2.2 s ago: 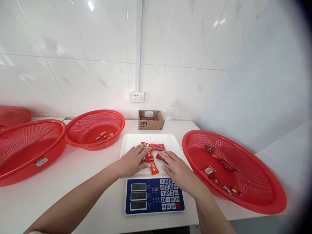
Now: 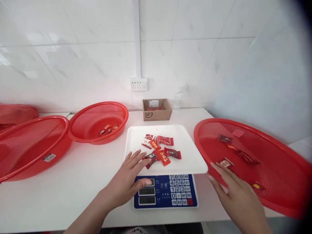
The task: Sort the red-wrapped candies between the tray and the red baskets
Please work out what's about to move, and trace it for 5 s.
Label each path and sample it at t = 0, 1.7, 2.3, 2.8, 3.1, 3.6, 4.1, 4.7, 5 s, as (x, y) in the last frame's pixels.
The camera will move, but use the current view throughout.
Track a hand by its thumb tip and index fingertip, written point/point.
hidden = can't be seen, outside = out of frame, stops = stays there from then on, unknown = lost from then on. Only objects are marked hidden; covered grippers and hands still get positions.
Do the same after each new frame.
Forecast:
dark red candy with grey print: (151, 159) (151, 159) (148, 162) (134, 132) (119, 129) (96, 126) stops
white and red candy: (148, 140) (148, 140) (148, 140) (148, 140) (148, 140) (142, 133) (105, 124) stops
orange-red candy with yellow lettering: (155, 145) (155, 145) (155, 145) (155, 145) (155, 145) (155, 145) (158, 146) (157, 149) (161, 152)
left hand: (149, 181)/(152, 160) (90, 141)/(93, 135) (149, 159)/(150, 150) (133, 132)/(136, 132) (141, 140)/(143, 133) (135, 137)/(143, 133) (152, 152)/(159, 147) (156, 145)/(158, 150) (165, 154)/(162, 160)
right hand: (211, 176)/(211, 164) (208, 174)/(209, 163) (208, 172)/(207, 160) (169, 165)/(165, 153) (162, 162)/(156, 153) (159, 161)/(154, 152) (166, 160)/(159, 148) (164, 153)/(161, 149) (165, 153)/(165, 161)

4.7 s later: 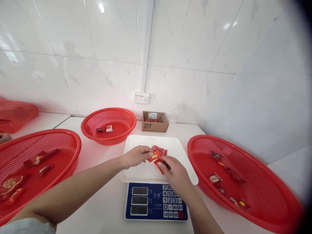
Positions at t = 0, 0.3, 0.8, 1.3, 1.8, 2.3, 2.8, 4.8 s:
orange-red candy with yellow lettering: (154, 157) (158, 160) (134, 136) (120, 122) stops
orange-red candy with yellow lettering: (159, 167) (159, 167) (159, 167) (163, 169) (151, 150) (113, 133) stops
wide red candy with white print: (160, 151) (160, 151) (160, 151) (160, 151) (160, 151) (160, 151) (160, 148) (113, 122)
left hand: (153, 153)/(155, 159) (161, 161)/(158, 168) (127, 127)/(129, 128) (160, 172)/(164, 167) (149, 150)/(146, 151) (147, 149)/(151, 142) (157, 142)/(159, 141) unknown
right hand: (160, 161)/(157, 158) (161, 161)/(160, 169) (166, 164)/(163, 161) (169, 166)/(163, 160) (168, 167)/(164, 160) (168, 168)/(161, 161) (174, 163)/(168, 162) (241, 175)/(239, 165)

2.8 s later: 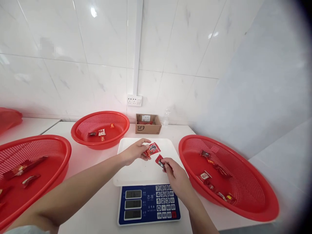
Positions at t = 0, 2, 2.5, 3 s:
wide red candy with white print: (152, 150) (106, 126) stops
dark red candy with grey print: (161, 162) hidden (94, 139) (94, 139)
right hand: (166, 163)/(160, 162) (225, 170)/(223, 161) (208, 191)/(201, 172) (200, 165)/(199, 164)

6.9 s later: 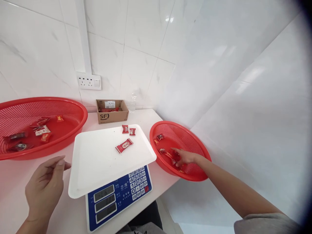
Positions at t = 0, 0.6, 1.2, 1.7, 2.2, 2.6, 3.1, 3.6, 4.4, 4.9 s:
small red candy: (125, 129) (125, 129) (125, 129) (125, 129) (125, 129) (122, 131) (117, 136) stops
small red candy: (133, 131) (133, 131) (133, 131) (133, 131) (132, 132) (129, 134) (126, 138) stops
small dark red candy: hidden hidden hidden hidden (77, 143) (77, 143) (80, 143) (103, 151) stops
orange-red candy with yellow lettering: hidden hidden hidden hidden (86, 162) (86, 162) (83, 166) (95, 162) (115, 156) (115, 156)
wide red candy with gold lettering: hidden hidden hidden (121, 147) (111, 144) stops
orange-red candy with yellow lettering: hidden hidden hidden (137, 154) (119, 161) (119, 161) (115, 162) (110, 163) (120, 164) (121, 162)
red candy with yellow emblem: hidden hidden hidden (133, 150) (127, 152) stops
right hand: (177, 166)/(171, 151) (167, 153)/(167, 151) (164, 146)/(165, 146) (129, 143)/(130, 143) (126, 137)/(127, 128) (118, 137)/(119, 131) (70, 165)/(70, 149) (108, 177)/(100, 177) (146, 174)/(139, 168) (143, 187)/(135, 182)

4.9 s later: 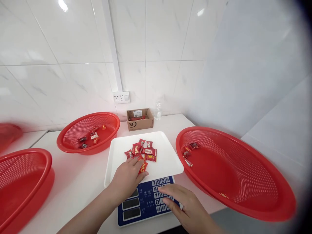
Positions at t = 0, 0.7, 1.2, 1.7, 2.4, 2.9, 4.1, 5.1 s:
wide red candy with gold lettering: (136, 149) (136, 149) (136, 149) (136, 149) (136, 149) (136, 149) (143, 166) (141, 176)
orange-red candy with yellow lettering: (143, 167) (163, 201) (149, 205) (143, 204) (151, 200) (160, 186) (157, 178) (161, 173)
left hand: (145, 172)/(145, 164) (154, 201)/(165, 197) (149, 210)/(140, 218) (142, 206)/(132, 222) (148, 198)/(141, 217) (149, 178)/(145, 191) (142, 159)/(139, 161) (131, 165)/(127, 179)
right hand: (164, 198)/(156, 191) (160, 202)/(162, 212) unknown

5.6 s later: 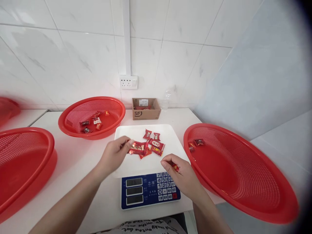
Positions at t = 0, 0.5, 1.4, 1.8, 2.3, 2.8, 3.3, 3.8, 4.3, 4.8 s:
small red candy: (147, 135) (147, 135) (146, 137) (146, 138) (145, 141) stops
wide red candy with gold lettering: (138, 148) (140, 139) hidden hidden (139, 144) (136, 140) stops
orange-red candy with yellow lettering: (174, 166) (180, 172) hidden hidden hidden hidden (167, 178) (166, 182) (165, 186) (165, 178)
red candy with yellow emblem: (156, 151) (156, 151) (156, 151) (156, 151) (156, 151) (154, 158) (150, 175) (152, 177) (152, 172) (153, 171)
left hand: (134, 140)/(131, 150) (139, 140)/(140, 138) (144, 136)/(153, 136) (143, 138)/(150, 134) (136, 143)/(145, 136) (132, 160)/(138, 153) (149, 174)/(144, 184) (146, 169)/(139, 184) (146, 163)/(140, 180) (151, 176)/(151, 188)
right hand: (162, 161)/(163, 168) (168, 165)/(167, 171) (160, 144)/(154, 142) (164, 139)/(156, 134) (163, 147)/(156, 145) (158, 161)/(152, 157) (151, 180)/(152, 176) (155, 172)/(158, 187) (156, 168)/(157, 184) (159, 161)/(163, 173)

